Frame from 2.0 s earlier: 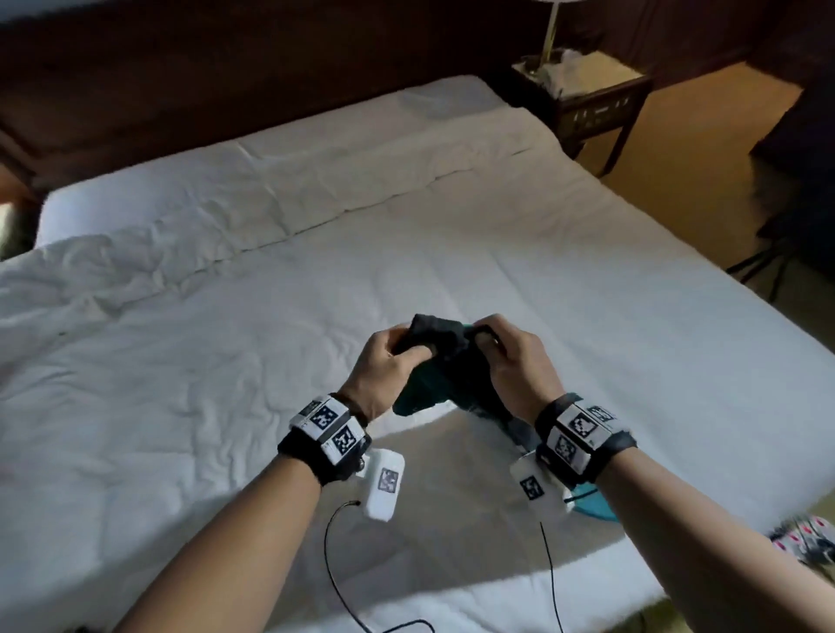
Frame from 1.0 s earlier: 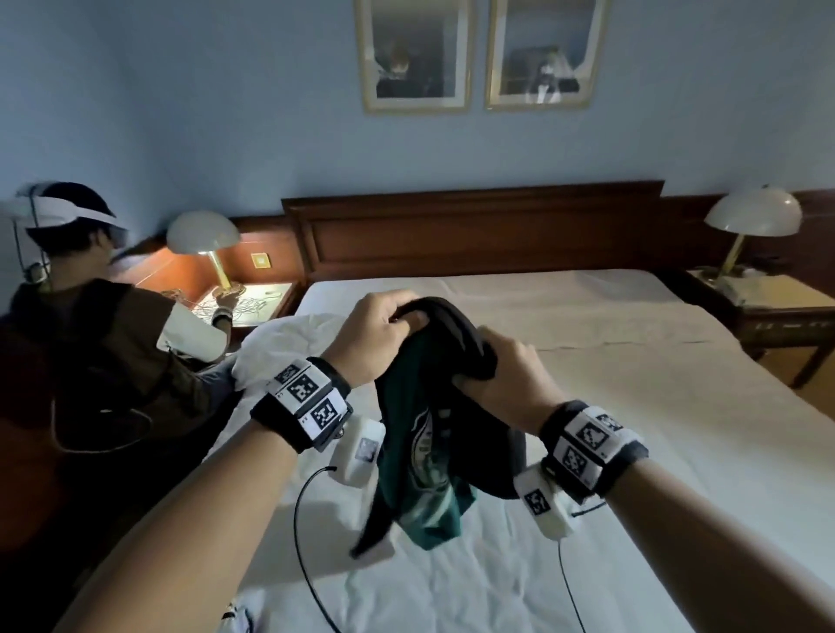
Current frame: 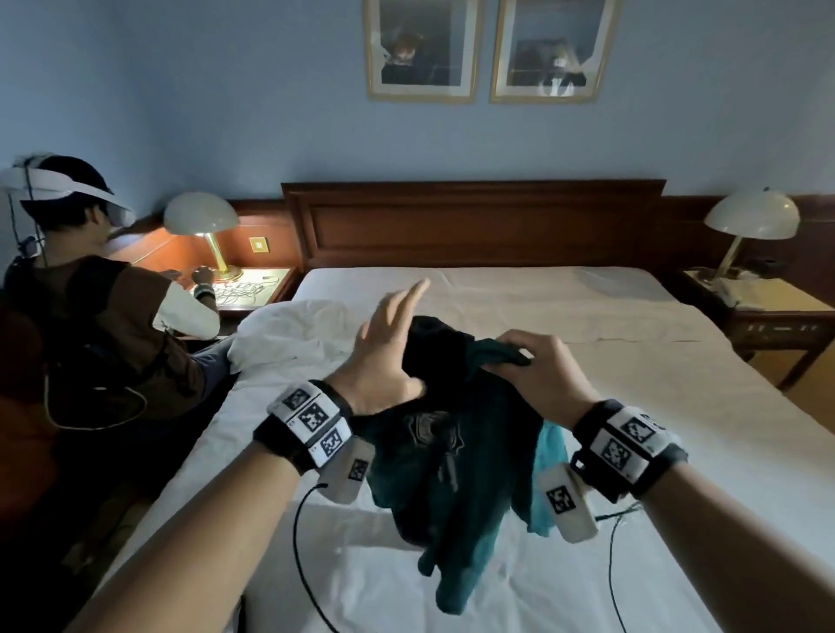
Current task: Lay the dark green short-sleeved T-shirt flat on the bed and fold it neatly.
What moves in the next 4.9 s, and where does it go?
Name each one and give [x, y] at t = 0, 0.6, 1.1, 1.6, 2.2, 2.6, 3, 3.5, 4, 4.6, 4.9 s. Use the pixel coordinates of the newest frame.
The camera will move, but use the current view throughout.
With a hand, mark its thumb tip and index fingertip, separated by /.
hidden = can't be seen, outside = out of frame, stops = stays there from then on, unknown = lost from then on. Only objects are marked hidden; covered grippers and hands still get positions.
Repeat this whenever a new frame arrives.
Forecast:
dark green T-shirt with black sleeves: [459, 444] [450, 491] [435, 501] [443, 539] [431, 538] [424, 540] [412, 547] [392, 517] [398, 538] [475, 541] [488, 532]
left hand: [424, 384]/[430, 298] [451, 401]/[454, 384] [383, 385]/[385, 398] [452, 404]/[447, 411] [430, 391]/[436, 399] [420, 405]/[423, 413] [426, 416]/[428, 420] [296, 382]/[304, 387] [386, 451]/[370, 454] [430, 485]/[419, 487] [418, 457]/[419, 462]
right hand: [487, 365]/[489, 362] [493, 369]/[485, 371] [478, 387]/[479, 395] [445, 417]/[434, 420] [434, 409]/[437, 405] [448, 412]/[443, 417] [444, 400]/[440, 407] [454, 441]/[433, 432] [419, 466]/[422, 455] [479, 466]/[508, 468] [531, 474]/[539, 468]

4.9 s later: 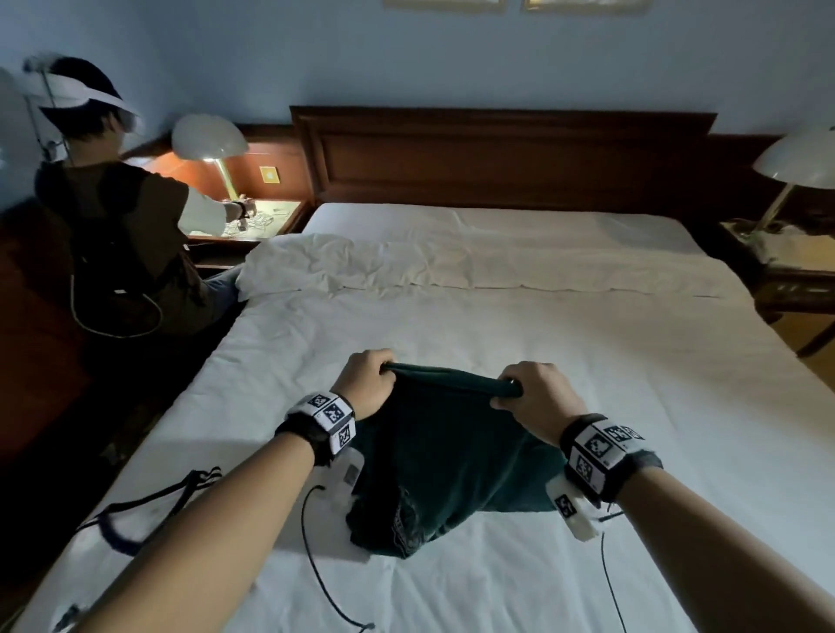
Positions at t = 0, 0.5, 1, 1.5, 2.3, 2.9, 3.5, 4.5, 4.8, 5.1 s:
dark green T-shirt with black sleeves: [444, 450] [445, 424] [443, 386] [459, 258] [445, 475] [445, 492] [440, 492] stops
left hand: [386, 380]/[386, 383] [385, 358]/[390, 353] [386, 311]/[384, 314] [379, 165]/[385, 162] [384, 599]/[367, 605] [324, 599]/[312, 590] [285, 609]/[279, 609] outside outside [344, 628]/[338, 600]
right hand: [492, 403]/[501, 397] [537, 374]/[532, 375] [516, 309]/[528, 312] [545, 172]/[546, 169] [479, 602]/[487, 610] outside outside outside outside outside

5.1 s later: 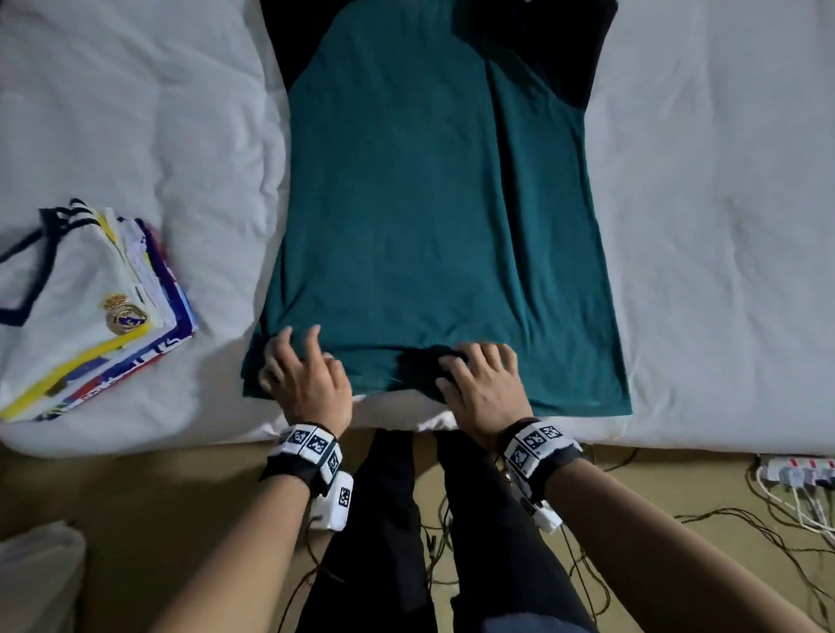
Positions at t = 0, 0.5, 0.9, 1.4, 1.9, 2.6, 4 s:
dark green T-shirt with black sleeves: [437, 196] [426, 214] [430, 216] [430, 187] [430, 187] [435, 126] [497, 112]
left hand: [329, 360]/[317, 334] [248, 368]/[245, 395] [262, 339]/[255, 349] [263, 301]/[241, 295] [340, 81]/[333, 72] outside outside
right hand: [442, 381]/[447, 361] [371, 426]/[364, 422] [367, 332]/[374, 301] [390, 300]/[404, 270] [462, 94]/[474, 81] outside outside

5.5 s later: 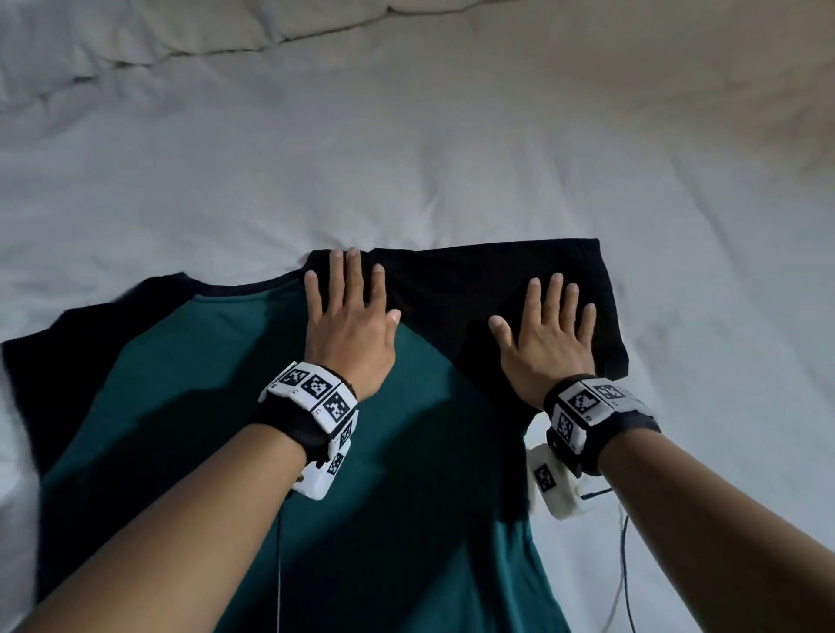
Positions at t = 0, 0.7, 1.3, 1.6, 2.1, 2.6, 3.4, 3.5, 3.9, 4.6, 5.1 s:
dark green T-shirt with black sleeves: [307, 529] [340, 509] [291, 518] [301, 512] [248, 521] [238, 529] [271, 528] [272, 540] [323, 531] [338, 559] [321, 566]
left hand: [391, 310]/[376, 270] [71, 392]/[72, 398] [69, 371]/[97, 332] [103, 349]/[106, 345] outside outside outside outside outside outside outside
right hand: [500, 315]/[537, 281] [119, 415]/[155, 359] [169, 388]/[183, 350] [175, 324]/[165, 270] [193, 333]/[165, 274] [42, 349]/[77, 338] [17, 358]/[38, 320] [33, 414]/[58, 363] outside/[186, 571] outside outside

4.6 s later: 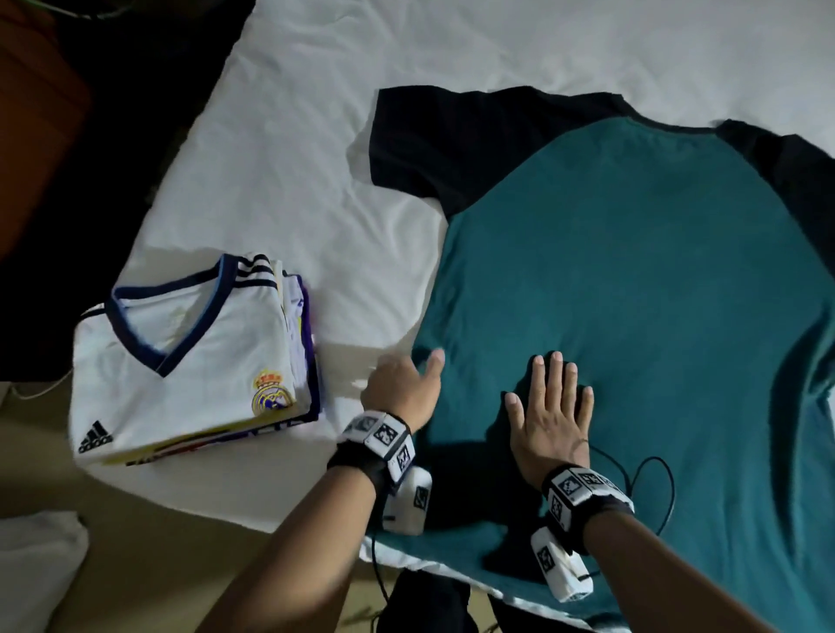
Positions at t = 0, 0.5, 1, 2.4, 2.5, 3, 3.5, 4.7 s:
dark green T-shirt with black sleeves: [626, 346] [617, 341] [614, 340] [614, 340] [614, 340] [581, 335] [605, 335] [634, 307]
left hand: [437, 352]/[414, 374] [402, 391]/[385, 432] [431, 407]/[420, 386] [585, 147]/[566, 111] [628, 172]/[616, 129] [716, 295]/[704, 250] [721, 291]/[709, 245] [770, 293]/[770, 293]
right hand: [515, 395]/[541, 360] [510, 406]/[540, 372] [507, 413]/[538, 379] [732, 195]/[759, 172] [764, 216]/[773, 196] outside [777, 362]/[795, 324] outside

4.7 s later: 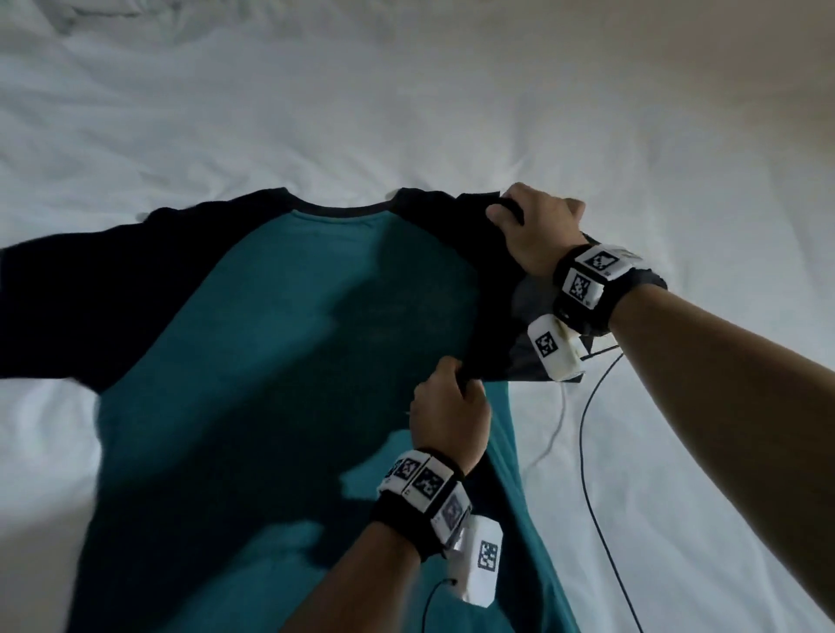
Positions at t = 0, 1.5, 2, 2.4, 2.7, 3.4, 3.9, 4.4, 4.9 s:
dark green T-shirt with black sleeves: [313, 457] [249, 551] [259, 532] [266, 518] [271, 505] [275, 497] [281, 490] [281, 490] [293, 427]
left hand: [470, 378]/[472, 377] outside/[328, 632] outside outside [364, 490]/[345, 496] [340, 464]/[326, 454] [352, 481]/[328, 425] [195, 421]/[171, 400] [157, 388]/[133, 400]
right hand: [496, 201]/[505, 216] outside outside outside [441, 513]/[463, 509] [450, 490]/[461, 503] [423, 485]/[455, 431] [286, 411]/[309, 372] [178, 240]/[193, 197]

